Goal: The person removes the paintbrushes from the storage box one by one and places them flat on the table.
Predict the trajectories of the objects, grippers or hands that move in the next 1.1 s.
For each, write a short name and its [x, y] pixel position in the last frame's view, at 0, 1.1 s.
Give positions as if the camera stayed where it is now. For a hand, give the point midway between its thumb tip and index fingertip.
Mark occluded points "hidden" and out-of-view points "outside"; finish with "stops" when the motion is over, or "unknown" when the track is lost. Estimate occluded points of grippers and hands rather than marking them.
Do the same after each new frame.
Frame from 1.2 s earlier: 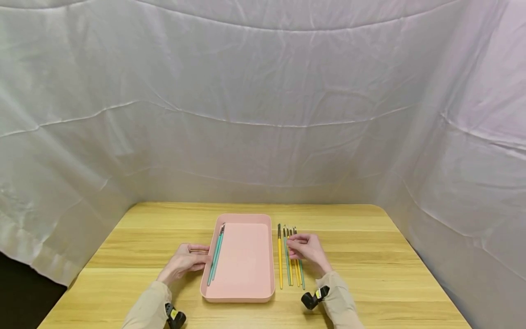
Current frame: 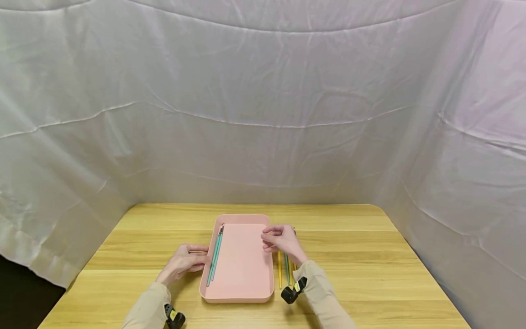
right hand: [263, 235] [232, 237]

